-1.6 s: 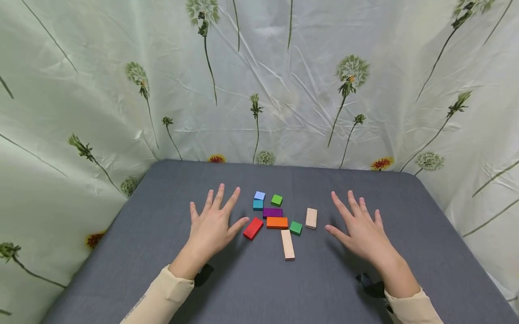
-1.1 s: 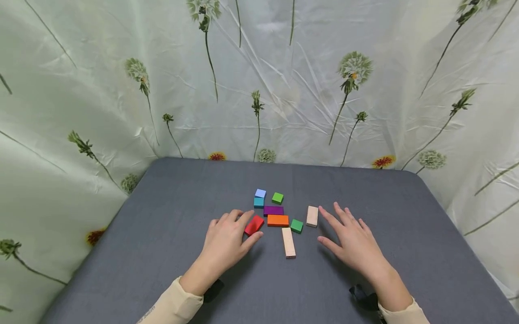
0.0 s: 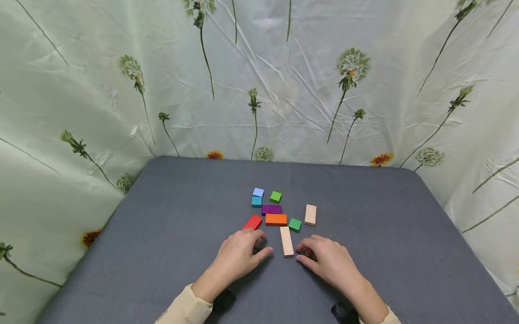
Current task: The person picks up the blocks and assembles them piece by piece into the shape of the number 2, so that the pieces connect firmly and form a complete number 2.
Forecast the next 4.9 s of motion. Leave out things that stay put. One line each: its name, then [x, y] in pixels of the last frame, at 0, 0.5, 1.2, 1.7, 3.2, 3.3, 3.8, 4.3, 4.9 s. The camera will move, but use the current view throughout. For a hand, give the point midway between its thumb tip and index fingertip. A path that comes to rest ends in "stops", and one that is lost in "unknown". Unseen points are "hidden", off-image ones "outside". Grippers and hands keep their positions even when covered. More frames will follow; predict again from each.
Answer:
long natural wood block: [286, 241] [283, 242] [283, 241] [283, 240] [285, 245] [284, 246] [277, 252] stops
left hand: [267, 250] [268, 252] [271, 253] [279, 252] [275, 251] [274, 251] [266, 255] stops
right hand: [296, 258] [288, 263] [308, 235] [312, 221] [311, 217] stops

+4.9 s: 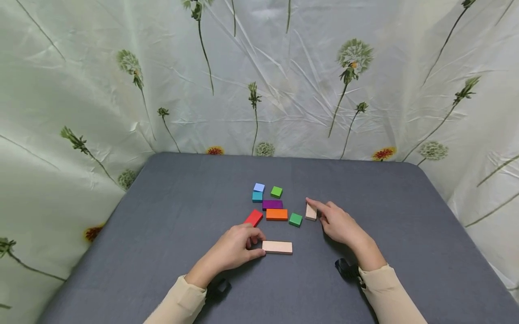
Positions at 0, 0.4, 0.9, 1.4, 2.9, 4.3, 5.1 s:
short natural wood block: [311, 211] [312, 212] [314, 217] [317, 224] [311, 247] [305, 255] [305, 258]
right hand: [312, 210] [313, 210] [317, 215] [322, 226] [316, 251] [311, 261] [311, 265]

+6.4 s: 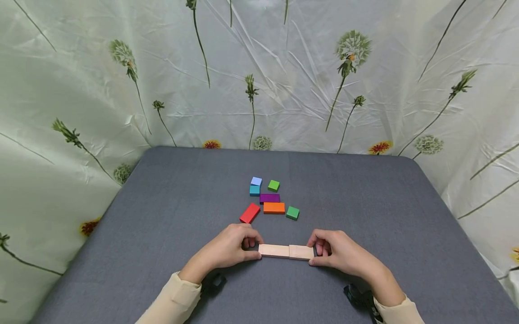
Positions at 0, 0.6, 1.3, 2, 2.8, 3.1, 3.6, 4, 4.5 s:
left hand: [258, 254] [258, 254] [258, 255] [258, 254] [257, 253] [257, 253] [256, 252] [253, 247] [248, 235]

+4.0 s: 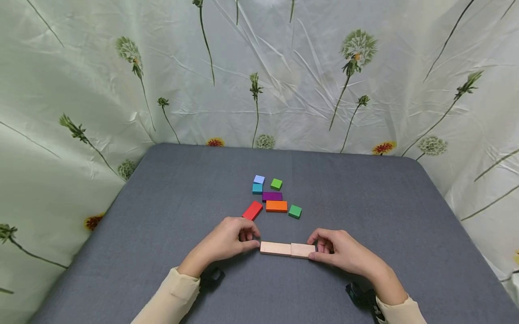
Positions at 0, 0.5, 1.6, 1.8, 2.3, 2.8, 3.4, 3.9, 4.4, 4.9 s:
red rectangular block: [252, 211] [252, 211] [253, 210] [253, 210] [254, 210] [256, 213] [258, 216] [261, 220] [265, 224] [267, 225]
left hand: [255, 245] [250, 233] [245, 216] [246, 217] [247, 217] [248, 221] [250, 224] [254, 228] [258, 232] [259, 234]

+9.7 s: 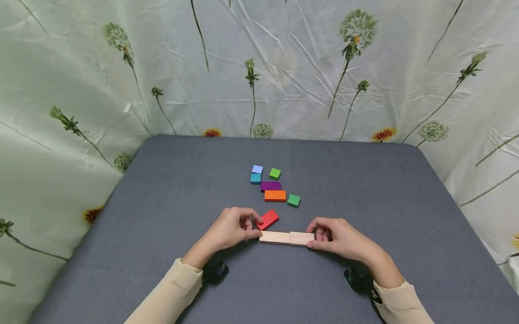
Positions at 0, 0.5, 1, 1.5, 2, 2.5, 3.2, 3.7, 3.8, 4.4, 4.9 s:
dark green square block: [294, 201] [294, 201] [294, 201] [294, 201] [294, 201] [290, 196] [291, 191] [287, 187] [286, 186] [284, 185] [282, 184]
right hand: [306, 242] [306, 243] [309, 235] [290, 229] [285, 224] [285, 211] [283, 199] [276, 192] stops

